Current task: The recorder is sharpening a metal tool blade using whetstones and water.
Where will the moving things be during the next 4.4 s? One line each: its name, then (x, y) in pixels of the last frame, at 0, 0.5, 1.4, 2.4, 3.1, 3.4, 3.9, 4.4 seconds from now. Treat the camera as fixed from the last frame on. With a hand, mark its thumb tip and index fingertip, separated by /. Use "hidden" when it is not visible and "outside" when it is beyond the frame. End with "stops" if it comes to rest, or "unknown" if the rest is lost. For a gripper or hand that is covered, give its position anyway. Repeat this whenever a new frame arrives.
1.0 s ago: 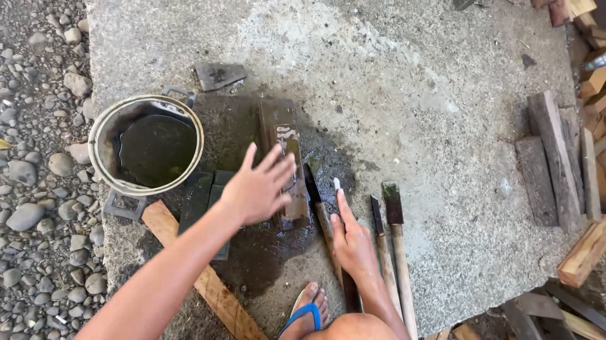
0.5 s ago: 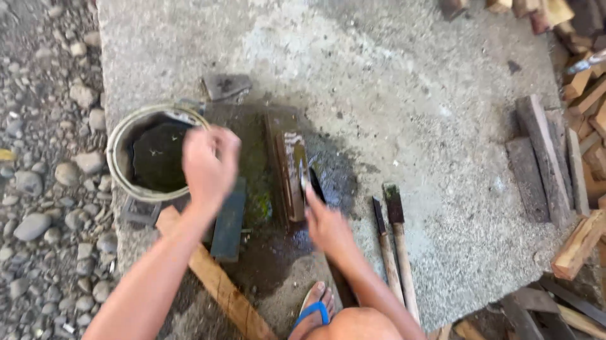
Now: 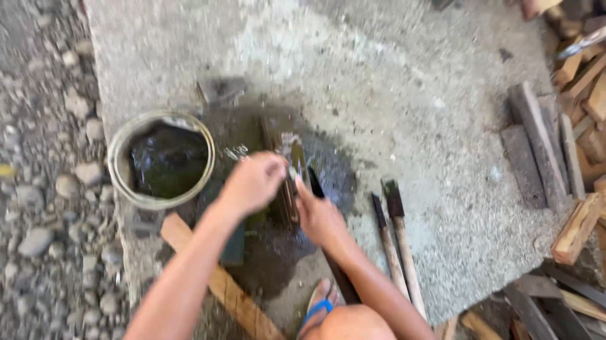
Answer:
long chisel with dark handle: (333, 260) (343, 276) (345, 284) (344, 267) (351, 284) (350, 277) (350, 272) (350, 266)
left hand: (283, 172)/(282, 167) (292, 228)/(282, 168) (307, 228)/(289, 174) (307, 231)/(293, 176) (313, 232)/(285, 174) (312, 234)/(293, 173) (313, 232)/(293, 173) (312, 228)/(295, 172)
right hand: (300, 203)/(298, 178) (312, 224)/(309, 197) (323, 226)/(314, 199) (315, 214)/(315, 187) (325, 229)/(315, 196) (323, 229)/(312, 198) (316, 214)/(313, 188) (317, 205)/(316, 184)

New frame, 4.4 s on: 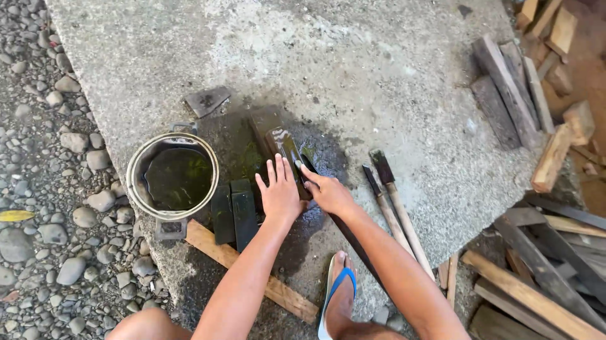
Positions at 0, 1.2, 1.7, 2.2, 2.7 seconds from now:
long chisel with dark handle: (345, 231) (365, 244) (346, 225) (344, 212) (348, 225)
left hand: (306, 205)/(282, 159) (312, 207)/(290, 156) (302, 193)/(283, 149) (305, 198)/(284, 151) (298, 184)/(285, 149)
right hand: (307, 184)/(303, 166) (315, 172)/(308, 149) (309, 185)/(305, 163) (308, 174)/(300, 153) (315, 188)/(307, 169)

